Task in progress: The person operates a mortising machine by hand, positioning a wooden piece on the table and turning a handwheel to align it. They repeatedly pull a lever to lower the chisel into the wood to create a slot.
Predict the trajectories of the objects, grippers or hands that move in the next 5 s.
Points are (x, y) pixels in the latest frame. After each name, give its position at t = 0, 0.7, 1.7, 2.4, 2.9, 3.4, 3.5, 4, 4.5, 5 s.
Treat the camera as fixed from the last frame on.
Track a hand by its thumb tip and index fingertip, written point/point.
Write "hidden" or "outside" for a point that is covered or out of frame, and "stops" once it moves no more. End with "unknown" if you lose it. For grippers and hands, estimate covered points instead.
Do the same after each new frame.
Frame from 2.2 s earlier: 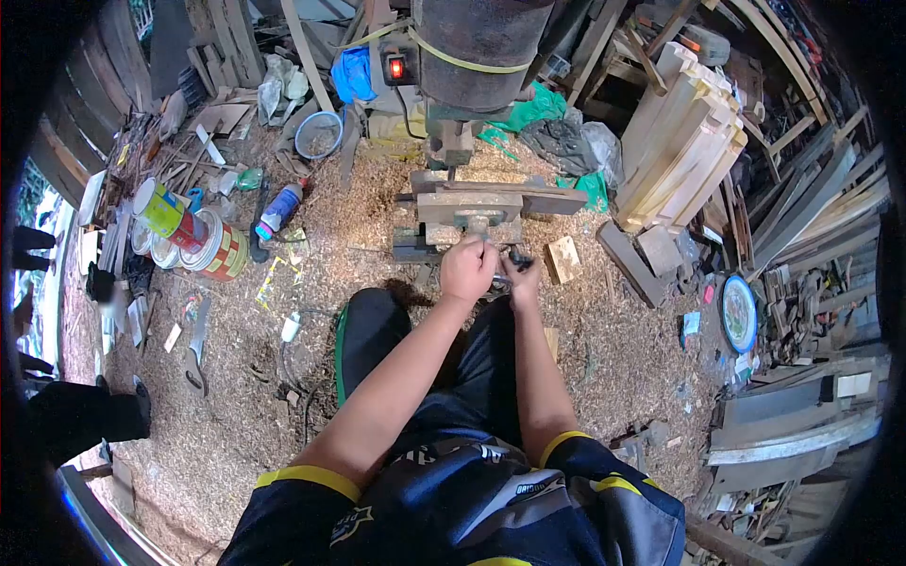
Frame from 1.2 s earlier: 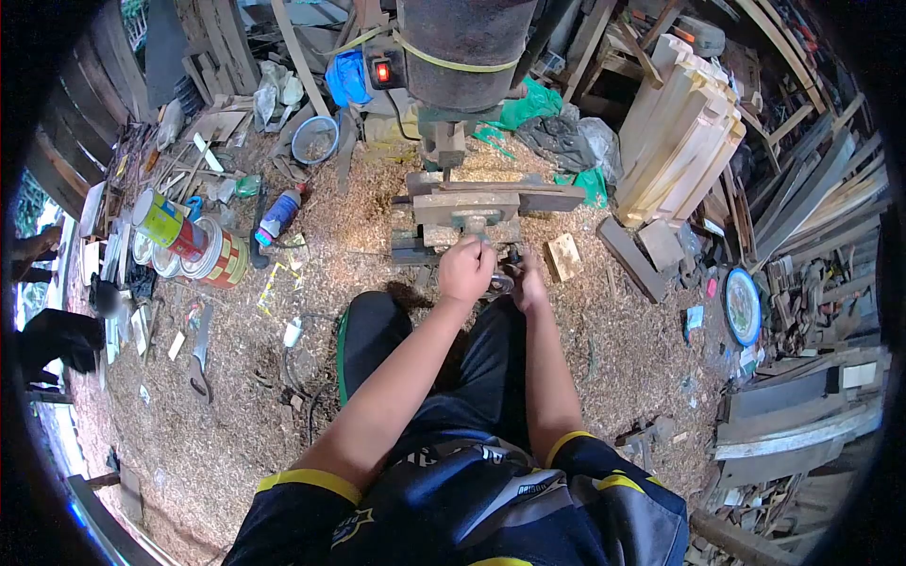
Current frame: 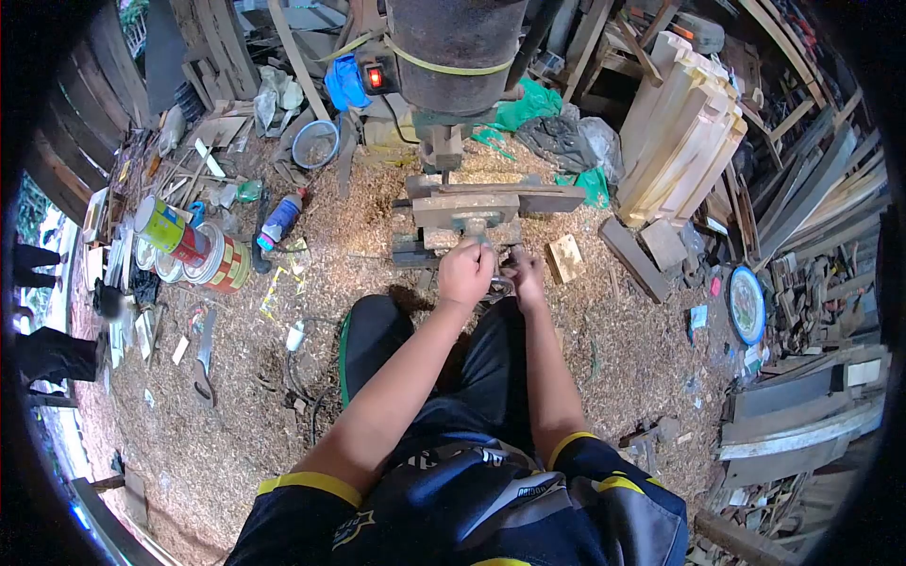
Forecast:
long green feed lever with black grip: (535, 37) (535, 37) (535, 37) outside (589, 72) (578, 117) (568, 152) (569, 209) (534, 198) (521, 219)
mortiser motor head with chisel: (453, 52) (453, 52) (453, 52) (453, 52) (454, 44) (451, 53) (451, 53) (454, 53) (490, 63) (512, 77)
left hand: (486, 244)/(482, 257) (485, 245)/(483, 257) (486, 245)/(486, 256) (489, 246)/(483, 254) (490, 246)/(485, 261) (490, 247)/(485, 261) (489, 247)/(484, 260) (486, 245)/(481, 259) (472, 240)/(478, 254) (464, 240)/(471, 257)

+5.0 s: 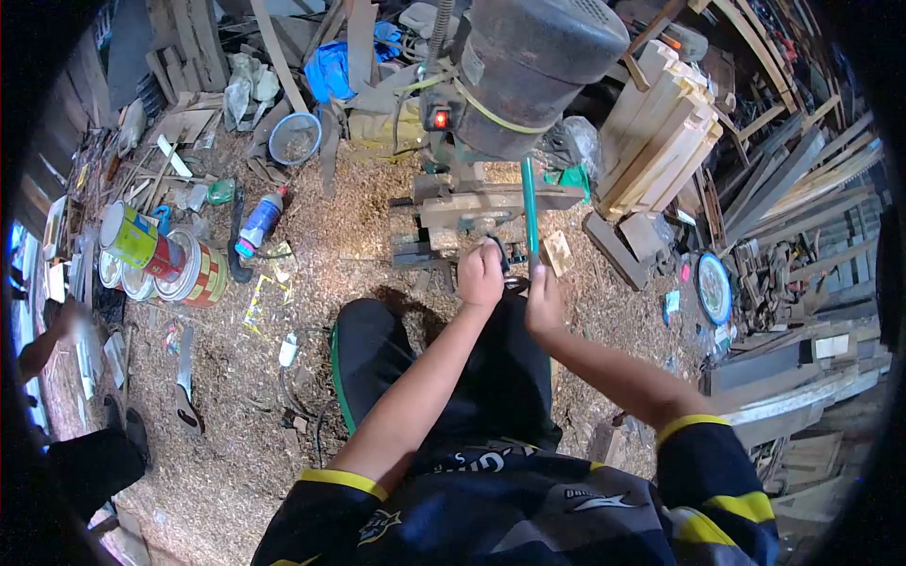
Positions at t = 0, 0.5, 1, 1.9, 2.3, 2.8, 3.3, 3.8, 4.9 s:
long green feed lever with black grip: (531, 219) (530, 222) (526, 214) (657, 205) (637, 106) (607, 131) stops
mortiser motor head with chisel: (521, 78) (523, 83) (492, 70) (560, 77) (539, 53) (531, 92) stops
right hand: (542, 267)/(532, 273) (528, 267)/(522, 280) (526, 268)/(523, 275) (734, 229)/(696, 225) (750, 135)/(709, 98) (491, 314)/(496, 310) (474, 304)/(480, 307) (481, 305)/(495, 310) (531, 277)/(526, 273)

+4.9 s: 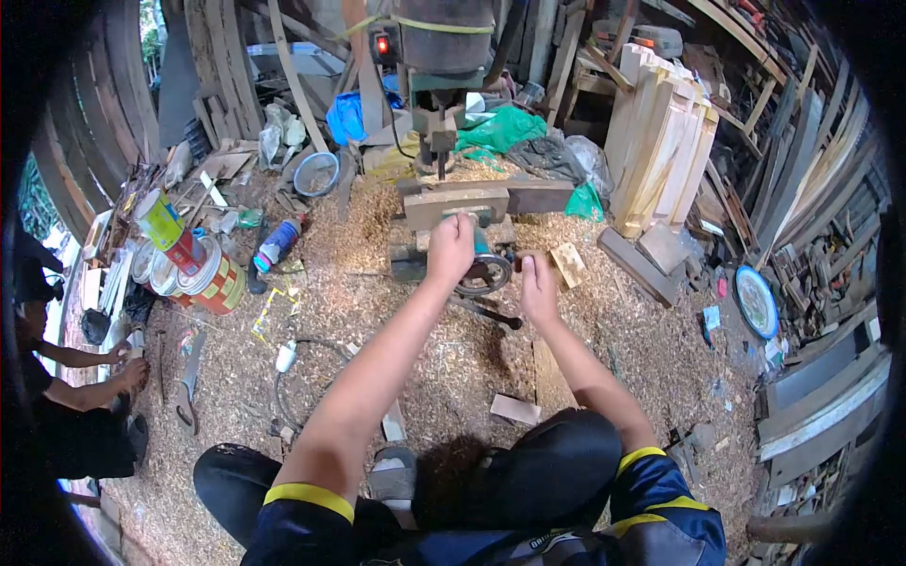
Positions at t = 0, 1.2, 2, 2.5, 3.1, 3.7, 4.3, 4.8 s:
left hand: (461, 208)/(462, 233) (444, 276)/(454, 267) (440, 260)/(454, 263) (461, 246)/(460, 260) (442, 228)/(448, 206) (409, 268)/(397, 201) (414, 281)/(421, 219) (427, 272)/(492, 120)
right hand: (521, 261)/(517, 261) (472, 247)/(479, 256) (493, 243)/(493, 252) (502, 258)/(497, 254) (501, 273)/(500, 248) (511, 305)/(524, 270) (494, 299)/(504, 277) (456, 333)/(456, 332)

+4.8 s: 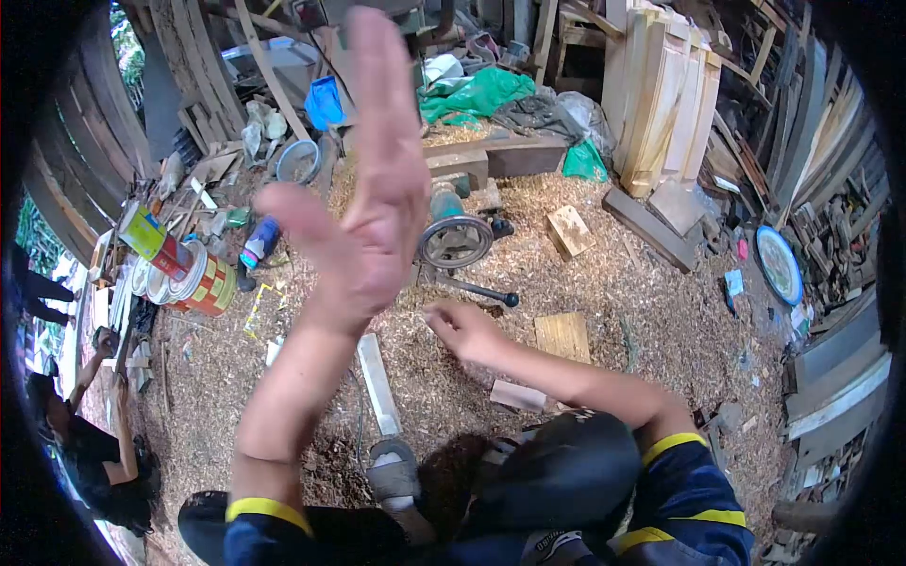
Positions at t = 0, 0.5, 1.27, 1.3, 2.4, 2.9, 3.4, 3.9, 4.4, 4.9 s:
slotted curved wooden piece: (484, 153) (484, 153) (484, 153) (484, 153) (536, 144) (567, 153) (554, 154) (539, 152) (515, 150) (521, 138)
left hand: (247, 240)/(353, 31) (342, 218)/(387, 215) (439, 189)/(449, 186) (442, 189)/(452, 185) (458, 206)/(463, 205) (443, 196)/(444, 178) (423, 192)/(422, 166) (426, 193)/(420, 167) (427, 183)/(418, 144) (396, 183)/(393, 154)
right hand: (433, 315)/(436, 314) (464, 336)/(473, 339) (517, 226)/(515, 218) (515, 213)/(511, 202) (552, 143)/(539, 133) (589, 166)/(577, 147) (576, 172)/(563, 149) (560, 168)/(546, 148) (540, 162)/(525, 146) (545, 141)/(532, 128)

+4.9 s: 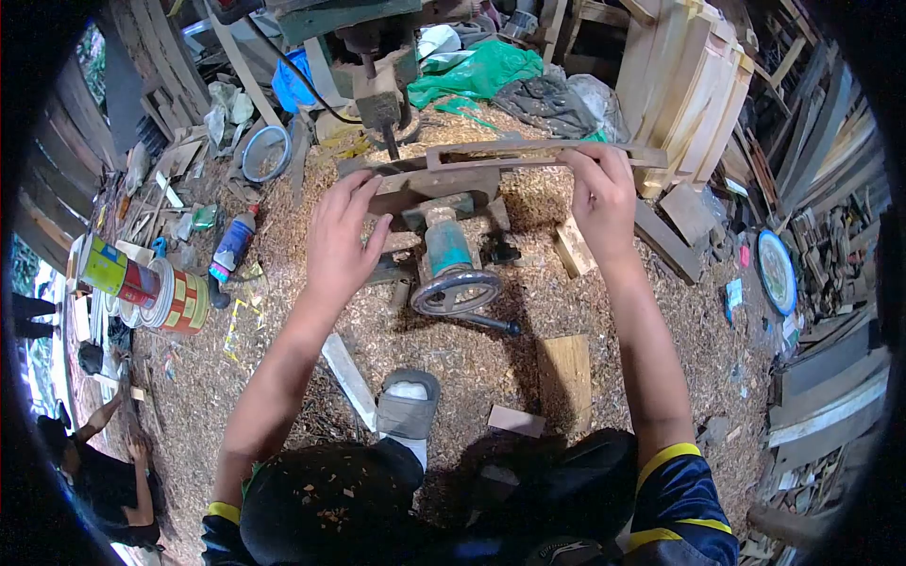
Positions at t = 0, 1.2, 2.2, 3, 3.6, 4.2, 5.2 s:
slotted curved wooden piece: (544, 154) (454, 133) (406, 132) (387, 145) (397, 148) (403, 152) (413, 161)
left hand: (382, 217)/(377, 179) (358, 201)/(361, 177) (336, 192)/(337, 181) (311, 205)/(320, 176) (304, 206)/(318, 178) (311, 206)/(321, 182) (312, 204)/(322, 181)
right hand: (580, 170)/(566, 154) (509, 158)/(487, 148) (470, 171)/(443, 154) (480, 177)/(457, 157) (465, 190)/(450, 158) (469, 198)/(458, 163) (473, 291)/(469, 272)

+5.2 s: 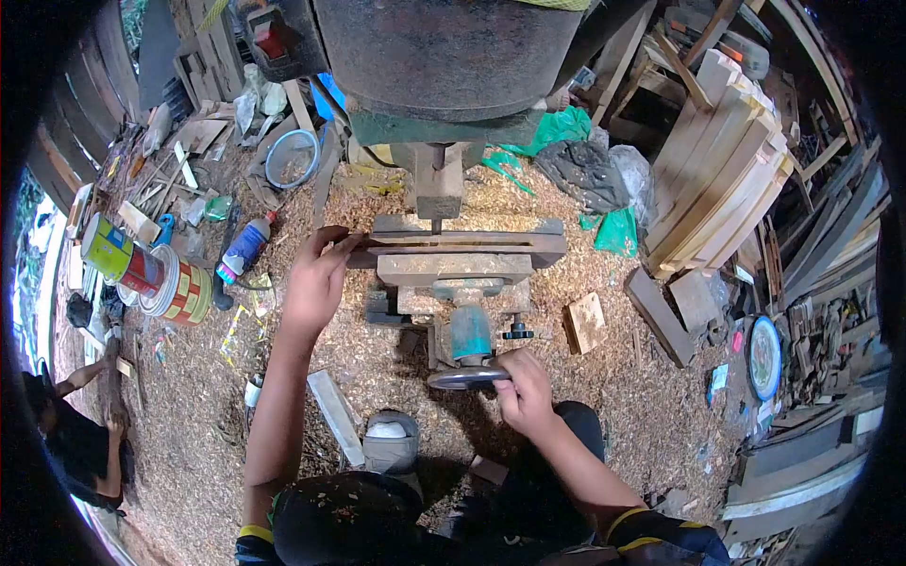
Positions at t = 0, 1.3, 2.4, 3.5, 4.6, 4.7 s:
left hand: (342, 259)/(355, 236) (342, 261)/(357, 239) (342, 262)/(356, 237) (431, 400)/(423, 329) (482, 378)/(469, 374) (473, 380)/(461, 375)
right hand: (489, 381)/(489, 362) (486, 427)/(505, 367) (474, 447)/(498, 374) (512, 401)/(535, 336) (521, 378)/(497, 373) (509, 377)/(497, 374)

